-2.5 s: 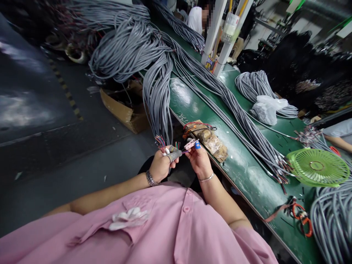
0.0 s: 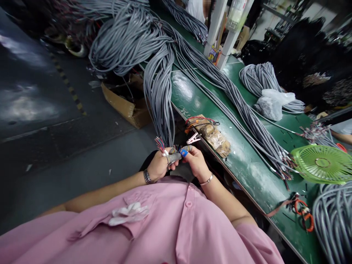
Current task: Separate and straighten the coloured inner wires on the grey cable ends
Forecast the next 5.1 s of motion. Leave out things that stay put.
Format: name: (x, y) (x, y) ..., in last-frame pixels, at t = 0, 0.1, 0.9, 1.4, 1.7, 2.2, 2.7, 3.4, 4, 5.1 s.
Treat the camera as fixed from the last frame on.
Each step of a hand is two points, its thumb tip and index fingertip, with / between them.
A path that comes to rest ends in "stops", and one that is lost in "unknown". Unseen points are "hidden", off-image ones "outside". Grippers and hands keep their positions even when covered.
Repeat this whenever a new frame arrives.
bunch of grey cable ends with coloured wires: (169, 154) (170, 154) (169, 152) (170, 153) (170, 153) (168, 151) (175, 146) (176, 147) (175, 148) (173, 150)
left hand: (179, 155)/(176, 159) (179, 155)/(176, 158) (179, 152)/(178, 155) (180, 155)/(177, 157) (180, 155)/(177, 157) (177, 153)/(176, 156) (184, 151)/(184, 153) (184, 152)/(182, 154) (184, 152)/(183, 156) (183, 154)/(180, 158)
right hand: (182, 151)/(182, 152) (184, 150)/(184, 152) (186, 153)/(187, 154) (185, 152)/(186, 153) (185, 152)/(186, 154) (200, 145)/(193, 148) (203, 140)/(193, 143) (203, 136)/(193, 138) (201, 138)/(192, 139) (199, 137)/(193, 139)

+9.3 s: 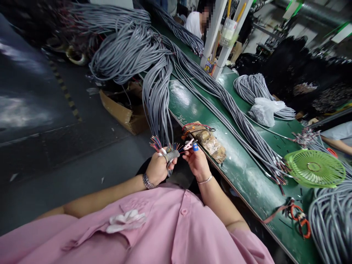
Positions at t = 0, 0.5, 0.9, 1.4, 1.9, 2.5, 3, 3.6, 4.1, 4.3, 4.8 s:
bunch of grey cable ends with coloured wires: (167, 153) (169, 152) (165, 152) (167, 151) (171, 152) (160, 153) (162, 154) (170, 163) (170, 165) (167, 163) (167, 155)
left hand: (177, 153)/(174, 155) (179, 153)/(177, 155) (175, 153)/(172, 156) (177, 153)/(175, 152) (178, 156)/(177, 152) (170, 153)/(167, 157) (173, 155)/(169, 158) (180, 165)/(175, 169) (179, 168)/(174, 172) (177, 166)/(172, 171) (177, 159)/(175, 163)
right hand: (196, 145)/(190, 146) (196, 143)/(191, 145) (199, 143)/(191, 145) (197, 144)/(191, 148) (196, 142)/(191, 146) (198, 147)/(190, 151) (196, 152)/(190, 153) (190, 158)/(188, 155) (183, 159)/(183, 160) (188, 152)/(187, 155) (196, 145)/(189, 149)

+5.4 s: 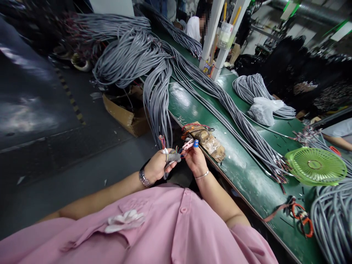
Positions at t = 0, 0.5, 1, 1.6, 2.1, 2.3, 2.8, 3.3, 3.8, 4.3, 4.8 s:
bunch of grey cable ends with coloured wires: (169, 153) (170, 153) (170, 153) (165, 160) (167, 165) (168, 165) (156, 154) (162, 164) (129, 178) (152, 181) (168, 178)
left hand: (178, 157)/(178, 160) (178, 157)/(177, 161) (179, 156)/(178, 160) (175, 162)/(172, 166) (177, 167)/(173, 171) (179, 168)/(174, 170) (168, 153)/(170, 154) (174, 168)/(177, 163) (146, 178)/(148, 173) (165, 194)/(168, 187) (173, 192)/(175, 190)
right hand: (195, 140)/(190, 143) (195, 140)/(190, 143) (195, 140)/(189, 142) (197, 144)/(189, 149) (178, 162)/(178, 160) (179, 160)/(179, 160) (188, 160)/(187, 159) (183, 173)/(180, 171) (171, 190)/(170, 187) (174, 178)/(169, 172) (171, 175)/(172, 172)

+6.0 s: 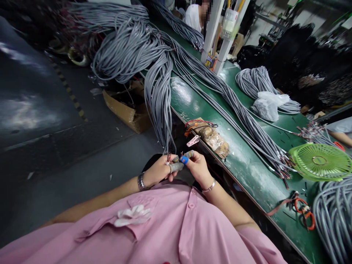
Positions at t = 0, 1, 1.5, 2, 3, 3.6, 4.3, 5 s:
bunch of grey cable ends with coloured wires: (172, 162) (172, 161) (170, 160) (172, 151) (176, 148) (176, 147) (173, 153) (176, 149)
left hand: (182, 166)/(178, 170) (182, 164)/(180, 169) (180, 162)/(178, 167) (180, 155)/(181, 159) (181, 152)/(184, 154) (181, 153)/(184, 154) (182, 157)/(181, 161) (185, 153)/(184, 156)
right hand: (182, 159)/(184, 159) (185, 158)/(185, 158) (190, 153)/(187, 157) (199, 141)/(192, 144) (199, 138)/(193, 141) (200, 138)/(192, 140) (197, 141)/(191, 142) (200, 137)/(191, 141)

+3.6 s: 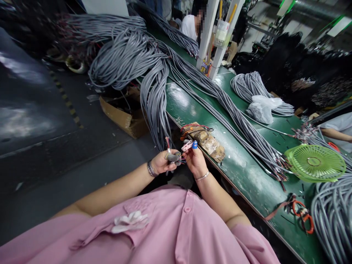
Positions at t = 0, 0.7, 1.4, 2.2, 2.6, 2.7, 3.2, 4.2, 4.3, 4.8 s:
bunch of grey cable ends with coloured wires: (171, 153) (167, 158) (171, 154) (166, 158) (170, 154) (170, 154) (165, 160) (167, 157) (166, 160) (166, 157)
left hand: (177, 158)/(179, 159) (177, 162)/(176, 166) (180, 158)/(180, 161) (176, 161)/(175, 165) (180, 156)/(179, 160) (180, 156)/(179, 160) (176, 163)/(174, 167) (178, 160)/(176, 164) (177, 161)/(175, 165) (177, 157)/(175, 162)

